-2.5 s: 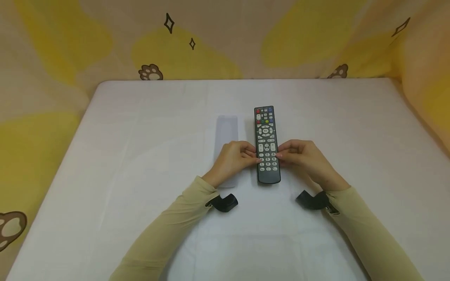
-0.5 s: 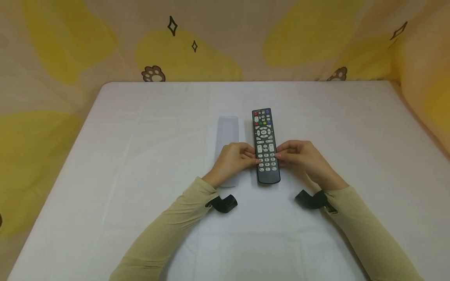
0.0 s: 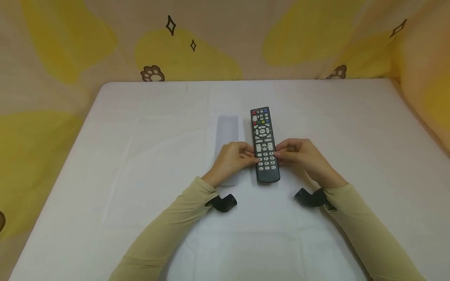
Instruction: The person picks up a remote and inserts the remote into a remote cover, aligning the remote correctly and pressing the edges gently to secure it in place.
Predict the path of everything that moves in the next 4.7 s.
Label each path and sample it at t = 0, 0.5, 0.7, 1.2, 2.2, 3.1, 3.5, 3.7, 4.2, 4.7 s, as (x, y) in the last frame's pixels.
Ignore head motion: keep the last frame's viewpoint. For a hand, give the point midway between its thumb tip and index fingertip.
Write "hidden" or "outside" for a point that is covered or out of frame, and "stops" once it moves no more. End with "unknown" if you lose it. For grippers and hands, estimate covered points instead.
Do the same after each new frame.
black remote control: (264, 144) (264, 144) (264, 144) (264, 144) (266, 142) (270, 138) stops
left hand: (255, 157) (254, 157) (255, 157) (254, 157) (259, 156) (269, 153) (266, 152) (267, 153) (266, 156) (262, 155)

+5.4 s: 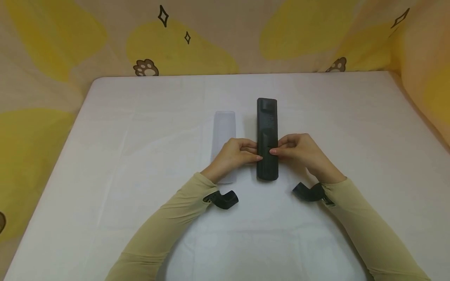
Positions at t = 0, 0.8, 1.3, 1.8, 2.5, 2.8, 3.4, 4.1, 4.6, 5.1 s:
left hand: (258, 153) (257, 155) (257, 154) (257, 153) (257, 152) (256, 153) (256, 154) (244, 147) (212, 145) (209, 153)
right hand: (271, 150) (271, 152) (271, 152) (272, 152) (272, 151) (272, 152) (274, 150) (259, 146) (239, 148) (234, 153)

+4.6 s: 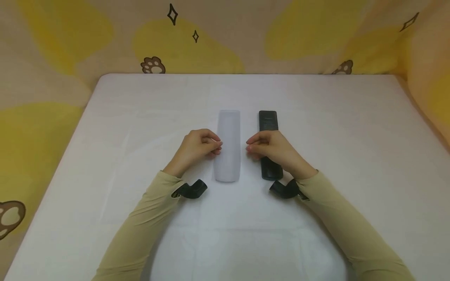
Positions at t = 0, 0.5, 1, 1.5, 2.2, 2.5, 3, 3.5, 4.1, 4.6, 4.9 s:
translucent silicone remote cover: (228, 146) (229, 146) (232, 146) (234, 146) (237, 146) (236, 147) (234, 147) stops
left hand: (218, 144) (215, 152) (219, 152) (222, 152) (228, 156) (230, 151) (232, 150) (228, 149) (220, 141) stops
right hand: (245, 147) (240, 152) (241, 150) (243, 149) (242, 147) (239, 150) (233, 152) (235, 150) (243, 141) stops

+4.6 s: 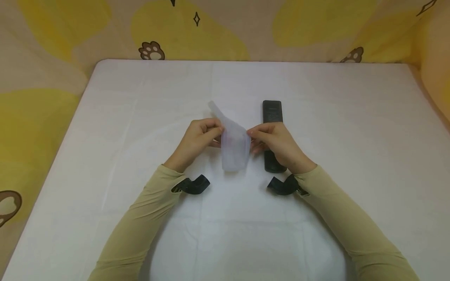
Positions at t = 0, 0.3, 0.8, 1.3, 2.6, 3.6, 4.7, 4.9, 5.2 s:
left hand: (221, 131) (224, 133) (224, 135) (224, 139) (224, 141) (221, 143) (231, 139) (240, 142) (254, 147)
right hand: (246, 134) (246, 134) (248, 134) (248, 139) (248, 142) (247, 141) (268, 140) (275, 141) (280, 145)

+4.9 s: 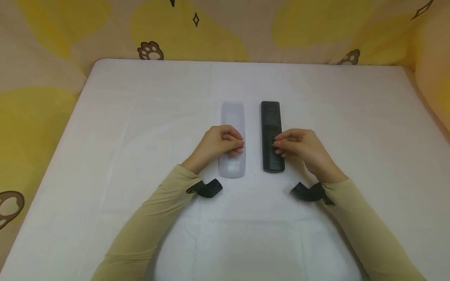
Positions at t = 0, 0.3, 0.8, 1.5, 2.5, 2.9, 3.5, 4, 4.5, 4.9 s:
left hand: (239, 142) (253, 148) (262, 154) stops
right hand: (274, 142) (279, 145) (283, 146) (282, 150) (279, 151) (277, 151) (275, 146) (272, 145) stops

